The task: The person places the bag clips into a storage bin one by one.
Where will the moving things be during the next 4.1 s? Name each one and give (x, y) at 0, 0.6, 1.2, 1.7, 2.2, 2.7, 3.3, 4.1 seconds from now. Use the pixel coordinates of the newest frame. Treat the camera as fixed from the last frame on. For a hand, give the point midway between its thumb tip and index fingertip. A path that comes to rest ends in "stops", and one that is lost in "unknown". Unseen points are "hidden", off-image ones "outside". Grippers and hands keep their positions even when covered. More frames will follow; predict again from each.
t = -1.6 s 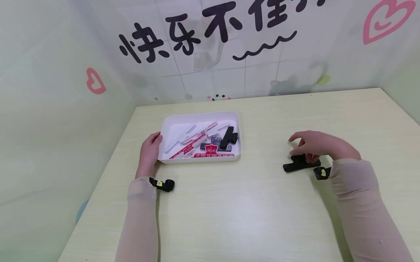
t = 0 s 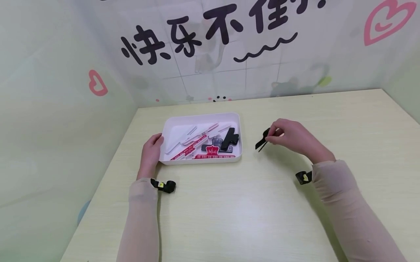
black bag clip: (264, 140) (248, 127) (222, 128) (220, 135) (219, 132) stops
right hand: (263, 139) (243, 128) (219, 125) (217, 131) (216, 132) (215, 133) (215, 134) (220, 130)

